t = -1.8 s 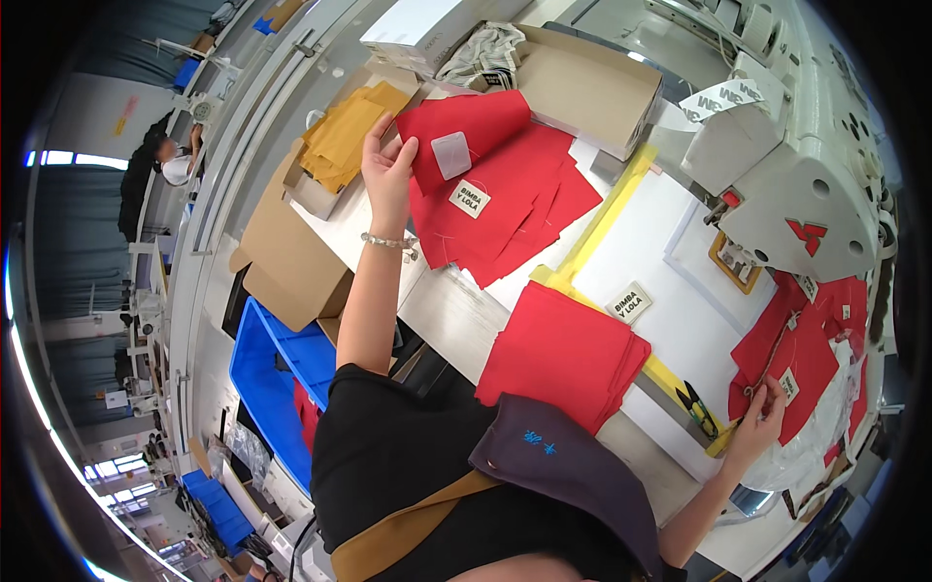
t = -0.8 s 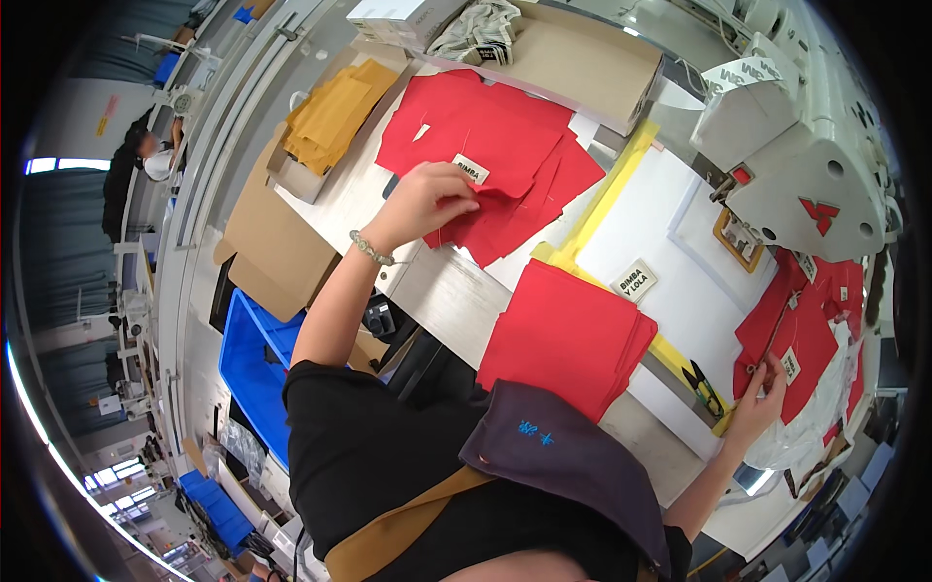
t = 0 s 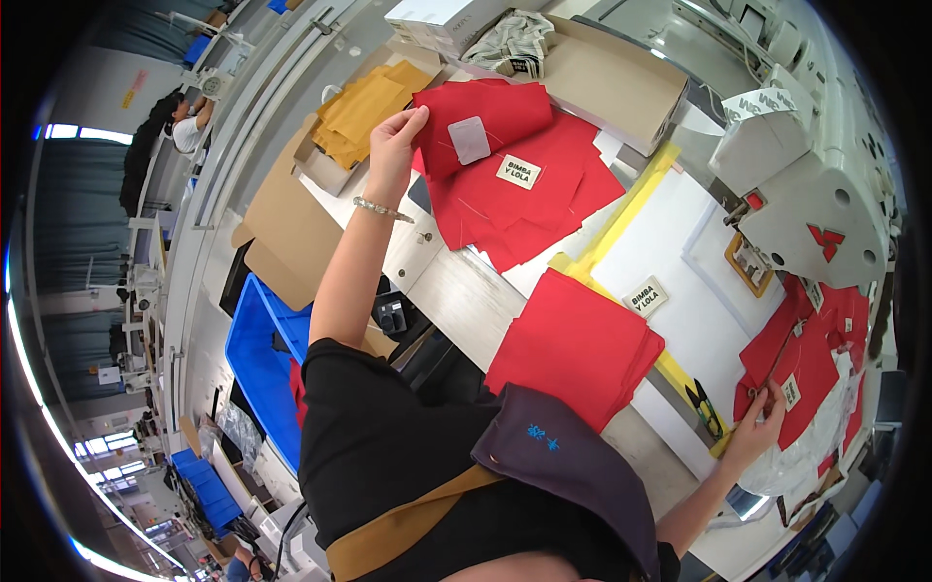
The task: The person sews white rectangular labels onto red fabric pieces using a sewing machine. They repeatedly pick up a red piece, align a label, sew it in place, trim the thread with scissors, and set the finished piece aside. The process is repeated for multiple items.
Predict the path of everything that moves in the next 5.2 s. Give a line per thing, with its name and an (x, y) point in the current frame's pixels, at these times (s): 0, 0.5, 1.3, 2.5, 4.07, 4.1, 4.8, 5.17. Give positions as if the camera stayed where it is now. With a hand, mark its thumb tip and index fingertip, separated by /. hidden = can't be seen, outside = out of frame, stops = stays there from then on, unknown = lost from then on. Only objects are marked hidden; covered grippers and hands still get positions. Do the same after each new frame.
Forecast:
red fabric piece with sewn label: (481, 121) (491, 128) (494, 130) (511, 171) stops
red fabric panel with zipper and label: (789, 367) (789, 367) (789, 367) (789, 367) (802, 382) stops
left hand: (421, 108)/(431, 110) (431, 128)/(448, 127) (447, 142)/(446, 101) (704, 348)/(716, 344) (740, 370)/(779, 353) (743, 369)/(780, 351) (746, 358)/(755, 353) (732, 374)/(740, 364)
right hand: (766, 391)/(770, 382) (763, 389)/(770, 378) (765, 391)/(771, 380) (741, 393)/(757, 385) (750, 386)/(763, 371) (752, 385)/(764, 369) (765, 395)/(775, 385) (772, 396)/(782, 387)

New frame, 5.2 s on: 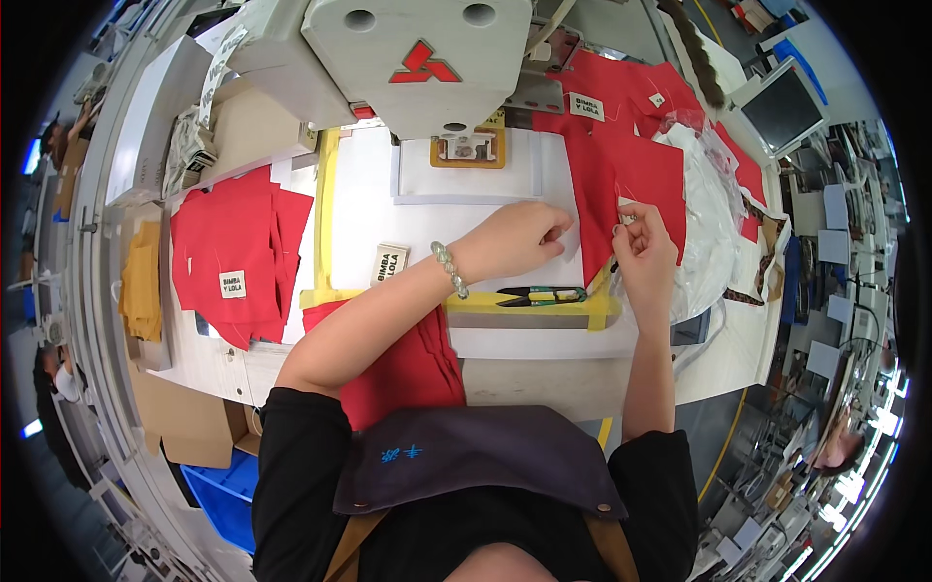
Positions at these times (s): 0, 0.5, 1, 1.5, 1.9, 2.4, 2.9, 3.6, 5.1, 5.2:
white backing square: hidden hidden hidden (574, 217) (552, 268) (543, 267) (534, 254) (511, 213) hidden hidden
white backing sheets: hidden hidden hidden (573, 217) (554, 276) (548, 273) (537, 265) (506, 285) stops
left hand: (554, 247)/(556, 232) (547, 278)/(585, 244) (558, 185)/(579, 165) (553, 209)/(564, 189) (529, 260)/(537, 235) (517, 258)/(526, 248) (520, 251)/(516, 244) (492, 226)/(493, 216) (501, 213)/(498, 156) (493, 210)/(495, 158)
right hand: (619, 229)/(622, 213) (675, 252)/(684, 228) (649, 243)/(656, 220) (615, 238)/(624, 209) (546, 265)/(545, 264) (547, 269)/(548, 268) (541, 265)/(546, 266) (531, 224)/(530, 215) (507, 204)/(506, 177) (512, 210)/(509, 177)

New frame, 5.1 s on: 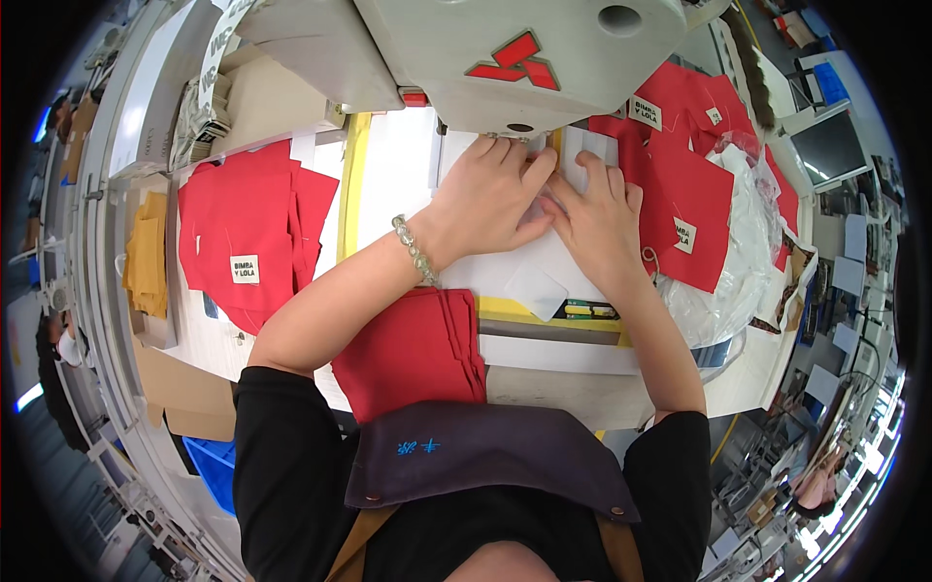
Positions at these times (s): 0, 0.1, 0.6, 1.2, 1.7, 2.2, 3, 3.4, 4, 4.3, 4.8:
plain red fabric piece: (411, 352) (411, 352) (413, 350) (454, 330) (610, 196) (604, 181) (524, 165) (527, 164) (522, 163) (520, 164) (522, 141)
left hand: (543, 215)/(546, 153) (534, 210)/(542, 154) (409, 322)/(408, 319) (437, 343)/(448, 331) (563, 258)/(596, 238) (528, 233)/(546, 221) (448, 186)/(470, 163) (454, 190)/(463, 166) (444, 196)/(438, 184) (452, 194)/(444, 175) (458, 148)/(458, 145)
right hand: (548, 204)/(551, 175) (553, 212)/(555, 177) (571, 286)/(569, 255) (488, 388)/(462, 369) (633, 253)/(649, 186) (632, 224)/(642, 155) (577, 201)/(568, 181) (582, 201)/(571, 181) (584, 202)/(569, 182) (581, 188)/(573, 171) (577, 151)/(574, 144)

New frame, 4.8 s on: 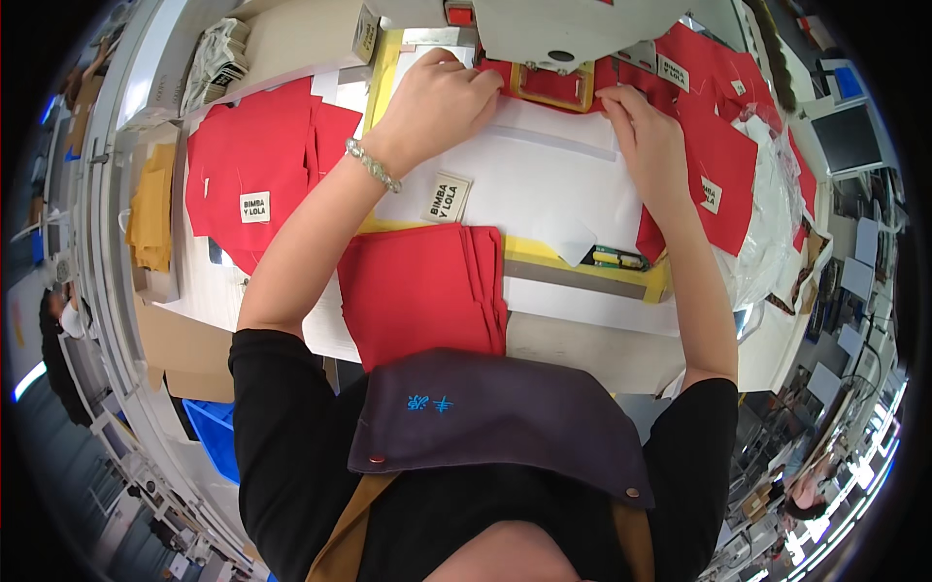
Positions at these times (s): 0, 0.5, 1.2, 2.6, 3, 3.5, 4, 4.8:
white BIMBA Y LOLA label: (447, 198) (447, 198) (447, 198) (447, 198) (447, 198) (444, 201) (448, 178) (557, 120)
left hand: (488, 89)/(487, 87) (478, 132)/(474, 109) (470, 139)/(470, 123) (461, 139)/(467, 124) (457, 139)/(464, 126) (437, 204)/(441, 189) (445, 176)/(446, 171) (517, 158)/(542, 145)
right hand: (608, 102)/(605, 95) (602, 155)/(605, 131) (621, 166)/(608, 151) (624, 164)/(614, 143) (619, 169)/(611, 153) (618, 164)/(610, 149) (517, 204)/(520, 176) (554, 136)/(569, 122)

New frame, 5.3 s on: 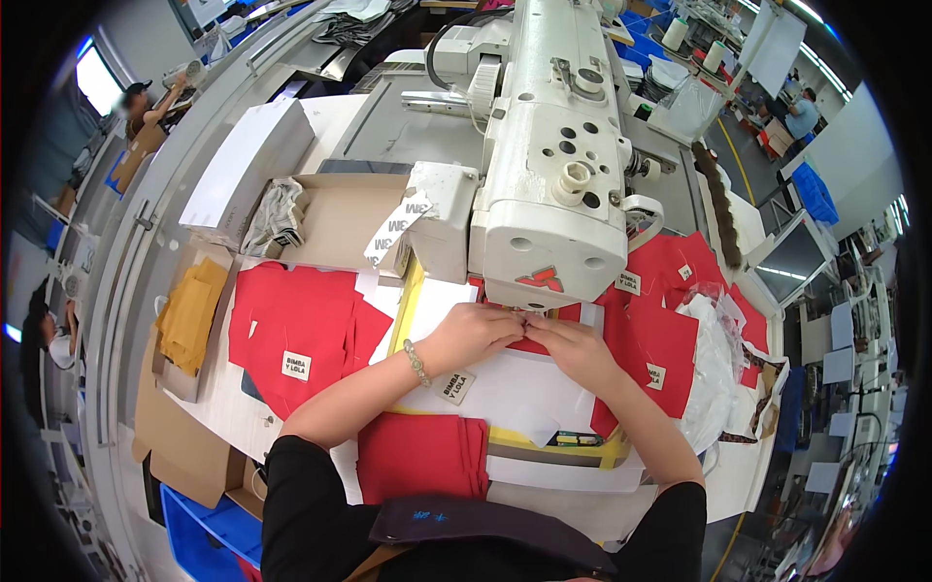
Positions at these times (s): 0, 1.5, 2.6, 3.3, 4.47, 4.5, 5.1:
left hand: (512, 336)/(519, 329) (501, 348)/(516, 321) (508, 337)/(526, 318) (516, 338)/(527, 322) (495, 342)/(513, 314) (493, 341)/(511, 313) (501, 346)/(514, 320)
right hand: (545, 342)/(531, 330) (556, 343)/(554, 327) (544, 323)/(548, 310) (548, 333)/(544, 323) (543, 332)/(539, 321) (543, 331)/(540, 320) (548, 340)/(544, 325)

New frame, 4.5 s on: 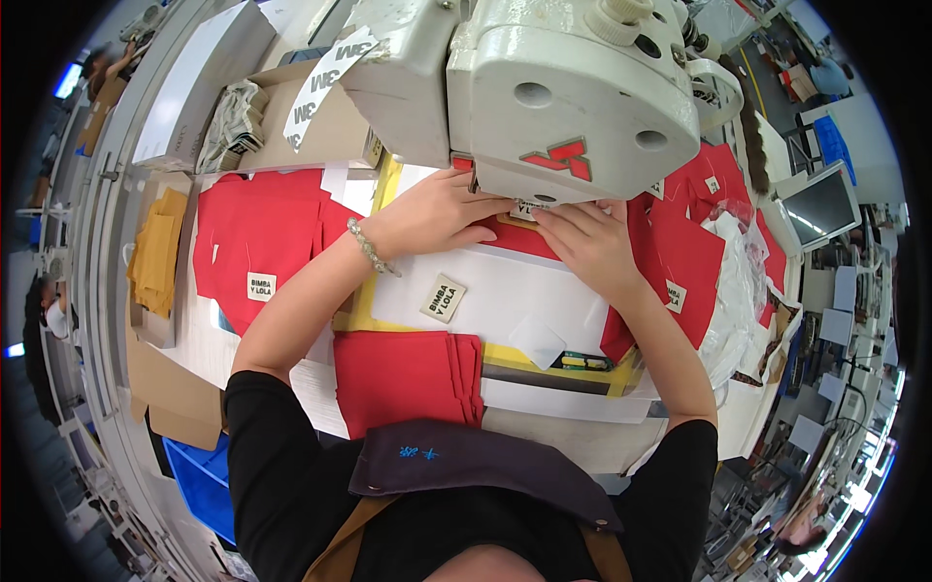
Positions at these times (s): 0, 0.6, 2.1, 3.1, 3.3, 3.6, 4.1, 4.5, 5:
left hand: (488, 240)/(510, 207) (497, 245)/(514, 215) (498, 223)/(491, 185) (495, 224)/(490, 193) (494, 224)/(489, 194) (493, 225)/(487, 197) (489, 223)/(484, 199) (478, 215)/(483, 192) (476, 195)/(475, 182)
right hand: (548, 230)/(545, 217) (553, 241)/(550, 222) (566, 252)/(561, 222) (561, 248)/(533, 217) (565, 247)/(534, 214) (568, 250)/(534, 215) (560, 247)/(531, 220) (554, 244)/(530, 215) (559, 227)/(531, 197)

